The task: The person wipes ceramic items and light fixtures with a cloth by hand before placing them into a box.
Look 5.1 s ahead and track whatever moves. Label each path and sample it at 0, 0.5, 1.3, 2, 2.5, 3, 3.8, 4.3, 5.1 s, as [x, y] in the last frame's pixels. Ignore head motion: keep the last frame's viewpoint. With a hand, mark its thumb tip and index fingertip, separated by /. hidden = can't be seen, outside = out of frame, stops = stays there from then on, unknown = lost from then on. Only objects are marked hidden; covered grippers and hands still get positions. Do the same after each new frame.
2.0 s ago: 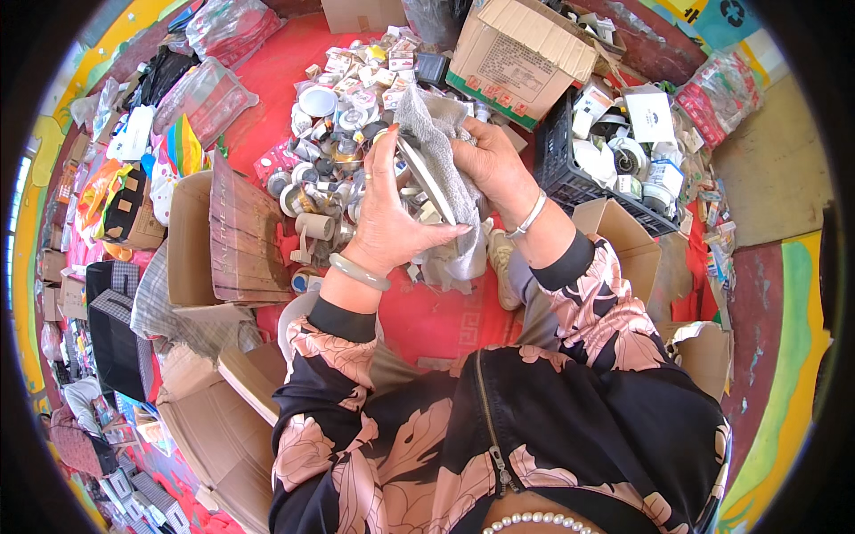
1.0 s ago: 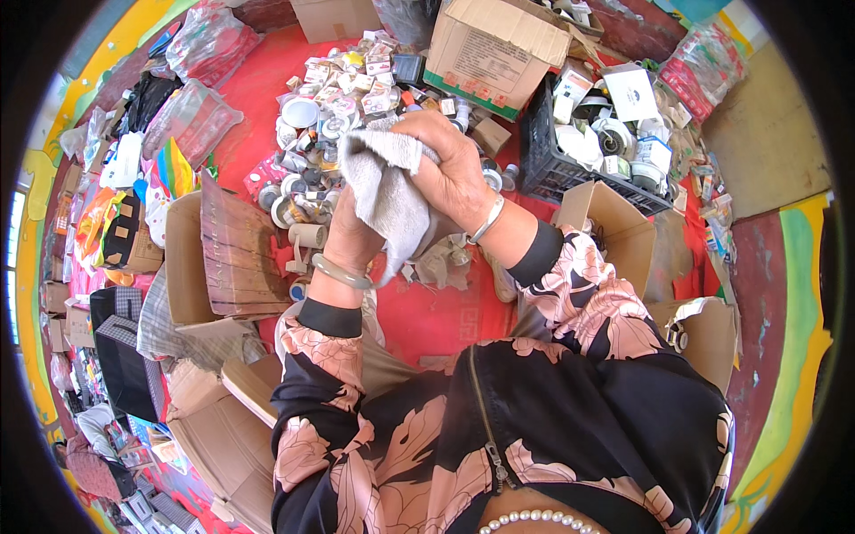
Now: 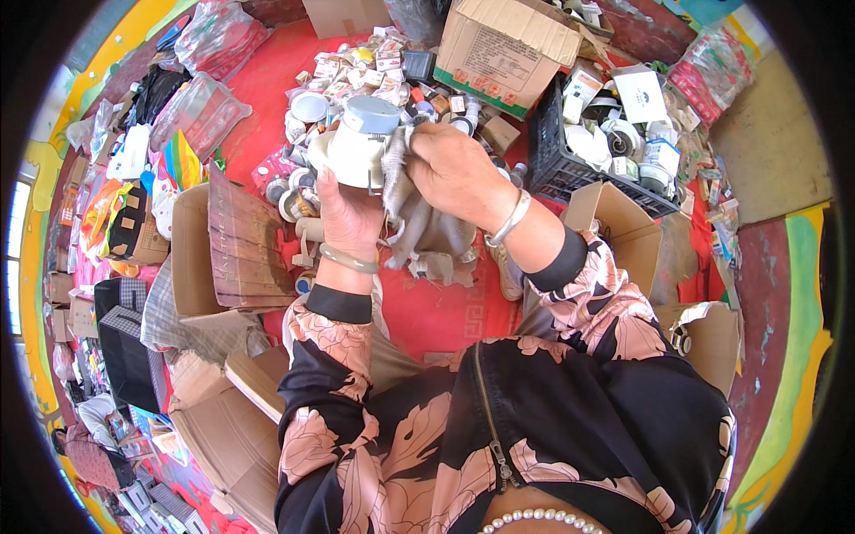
white round downlight with blue-grey back: [358, 144] [341, 139] [345, 154] [324, 151] [344, 175] [345, 203] [440, 231] [431, 218] [372, 175]
grey wiping cloth: [417, 207] [377, 209] [423, 233] [401, 257] [476, 219] [497, 130] [405, 191] [470, 205] [516, 179]
left hand: [314, 166]/[344, 126] [292, 172]/[351, 128] [301, 184]/[323, 122] [294, 199]/[305, 120] [319, 207]/[313, 111] [274, 232]/[342, 144] [415, 206]/[426, 190] [400, 197]/[414, 184] [328, 184]/[343, 160]
right hand: [411, 160]/[415, 157] [397, 186]/[375, 176] [401, 173]/[396, 162] [381, 196]/[366, 197] [454, 183]/[436, 185] [515, 86]/[495, 75] [424, 194]/[413, 174] [448, 189]/[432, 171] [484, 114]/[474, 109]

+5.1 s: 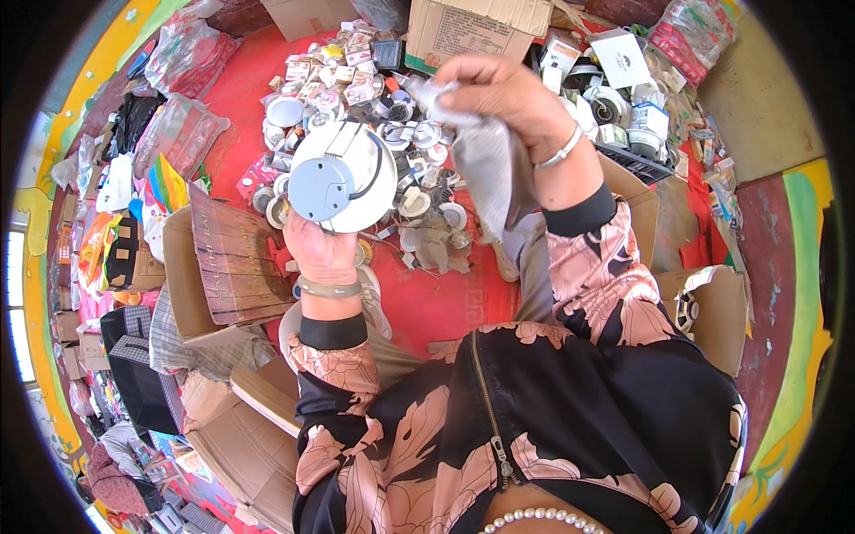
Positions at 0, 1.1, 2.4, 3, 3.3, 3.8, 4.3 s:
white round downlight with blue-grey back: [341, 178] [350, 180] [323, 180] [367, 183] [362, 177] [329, 159] [308, 156]
grey wiping cloth: [486, 163] [445, 209] [434, 187] [495, 155] [440, 211] [427, 117] [333, 167]
left hand: [297, 194]/[309, 167] [298, 191]/[313, 163] [277, 200]/[285, 168] [333, 185]/[335, 162] [329, 179]/[328, 162] [301, 179]/[310, 161] [292, 190]/[310, 166]
right hand: [442, 99]/[432, 94] [389, 153]/[378, 144] [400, 131]/[382, 127] [405, 158]/[391, 156] [405, 130]/[379, 119] [446, 68]/[435, 56] [349, 196]/[336, 183]

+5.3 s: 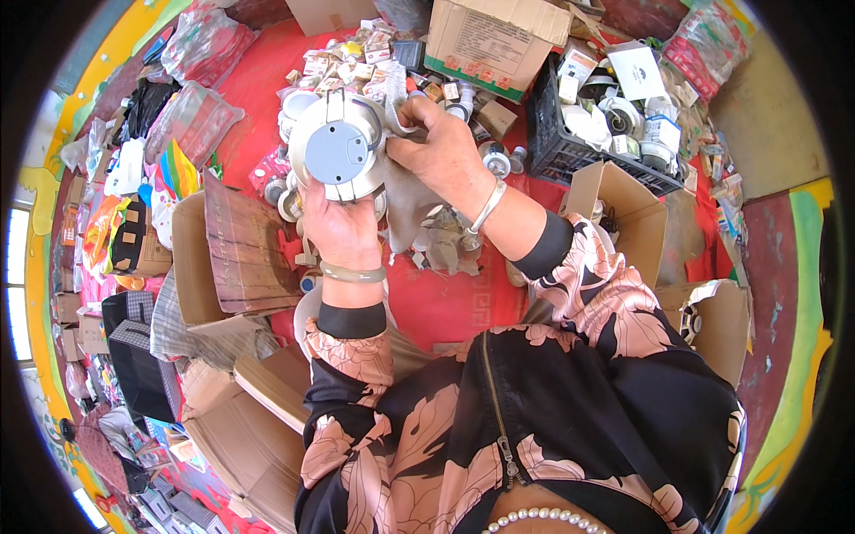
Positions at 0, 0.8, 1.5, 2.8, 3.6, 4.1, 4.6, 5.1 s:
white round downlight with blue-grey back: [338, 147] [361, 154] [355, 158] [356, 166] [394, 166] [353, 153] [360, 156] [367, 159]
grey wiping cloth: [406, 187] [438, 169] [440, 191] [417, 179] [396, 102] [471, 148] [344, 152] [405, 180]
left hand: [312, 167]/[310, 138] [322, 169]/[325, 137] [320, 177]/[322, 147] [319, 170]/[329, 144] [369, 166]/[365, 138] [321, 160]/[321, 141] [343, 168]/[346, 146] [353, 162]/[342, 141]
right hand: [392, 146]/[403, 128] [417, 134]/[420, 114] [409, 143]/[402, 117] [406, 134]/[400, 115] [412, 135]/[412, 126] [476, 74]/[477, 63] [371, 178]/[357, 155] [390, 126]/[385, 122]

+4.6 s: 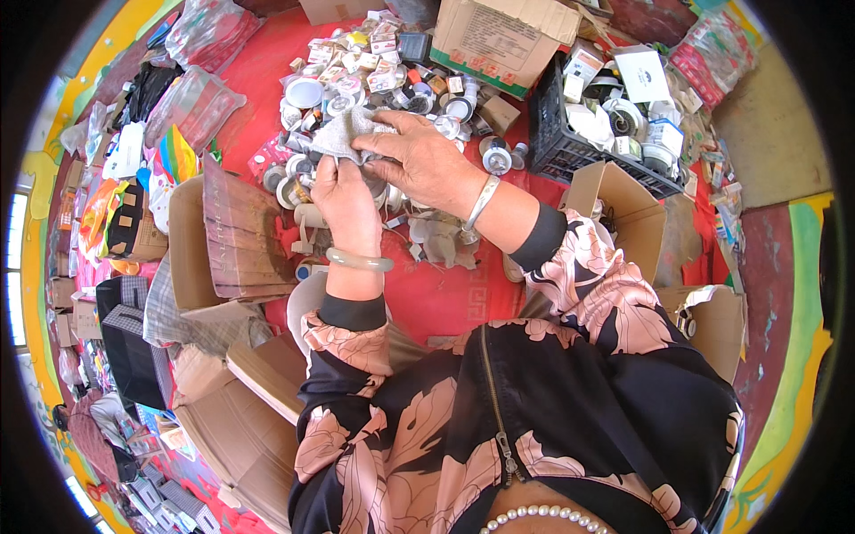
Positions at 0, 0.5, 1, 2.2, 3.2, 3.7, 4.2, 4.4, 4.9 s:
white round downlight with blue-grey back: [363, 142] [370, 145] [390, 118] [376, 139] [363, 137] [384, 149] [375, 162] [380, 171] [365, 153]
grey wiping cloth: [347, 136] [408, 168] [421, 147] [443, 101] [480, 162] [434, 174] [379, 168] [396, 158] [442, 237]
left hand: [344, 153]/[349, 131] [355, 148]/[345, 125] [383, 144]/[348, 109] [324, 139]/[362, 111] [311, 149]/[344, 112] [368, 157]/[368, 117] [319, 148]/[362, 120] [332, 143]/[369, 120] [343, 160]/[336, 123]
right hand: [373, 164]/[360, 141] [395, 113]/[390, 109] [421, 101]/[404, 94] [439, 85]/[442, 53] [453, 144]/[436, 131] [406, 133]/[398, 118] [415, 182]/[379, 181] [401, 159]/[374, 147] [404, 173]/[394, 166]

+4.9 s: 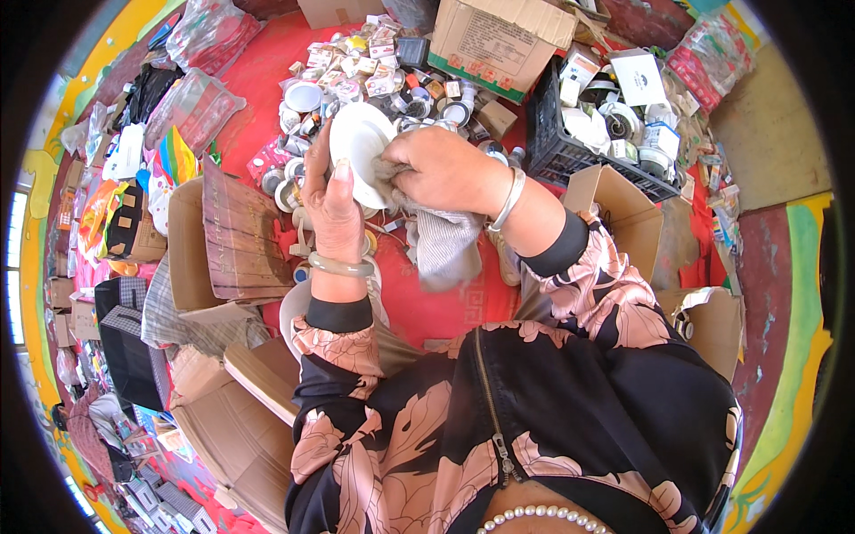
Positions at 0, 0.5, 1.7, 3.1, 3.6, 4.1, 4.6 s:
white round downlight with blue-grey back: [363, 155] [370, 149] [334, 164] [369, 205] [352, 170] [349, 178] [348, 149]
grey wiping cloth: [438, 238] [429, 145] [467, 125] [343, 172] [387, 160] [471, 96] [386, 155]
left hand: [342, 162]/[335, 125] [328, 148]/[356, 120] [278, 161]/[310, 126] [320, 152]/[360, 131] [280, 164]/[323, 132] [312, 162]/[339, 135] [321, 169]/[340, 140]
right hand: [401, 175]/[391, 168] [427, 80]/[411, 83] [468, 100]/[435, 75] [383, 204]/[360, 193] [389, 187]/[398, 182] [497, 37]/[477, 36] [336, 246]/[301, 213]

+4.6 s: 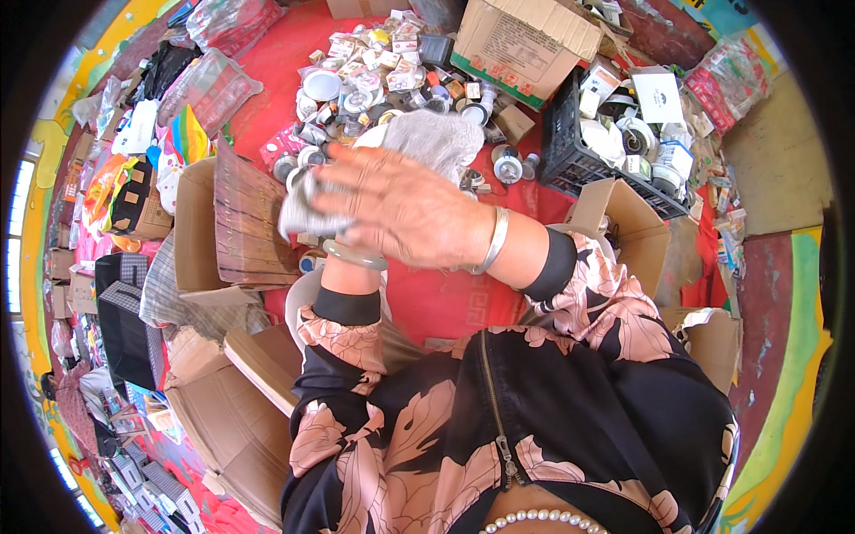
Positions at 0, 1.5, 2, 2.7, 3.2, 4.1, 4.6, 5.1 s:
white round downlight with blue-grey back: [370, 140] [349, 186] [342, 186] [334, 192] [350, 201] hidden hidden [350, 181]
grey wiping cloth: [414, 150] [463, 100] [356, 171] [532, 102] [334, 166] [362, 168] [399, 166] [504, 105]
left hand: [342, 159]/[363, 131] [284, 156]/[329, 126] [259, 171]/[313, 139] [280, 178]/[305, 143] [320, 157]/[351, 129] [344, 163]/[367, 142] [353, 163]/[372, 135] [306, 164]/[335, 135]
right hand: [356, 237]/[323, 201] [492, 110]/[479, 74] [396, 210]/[384, 194] [542, 62]/[520, 37] [369, 231]/[335, 183] [374, 220]/[334, 191] [370, 211]/[344, 192] [553, 54]/[528, 52]

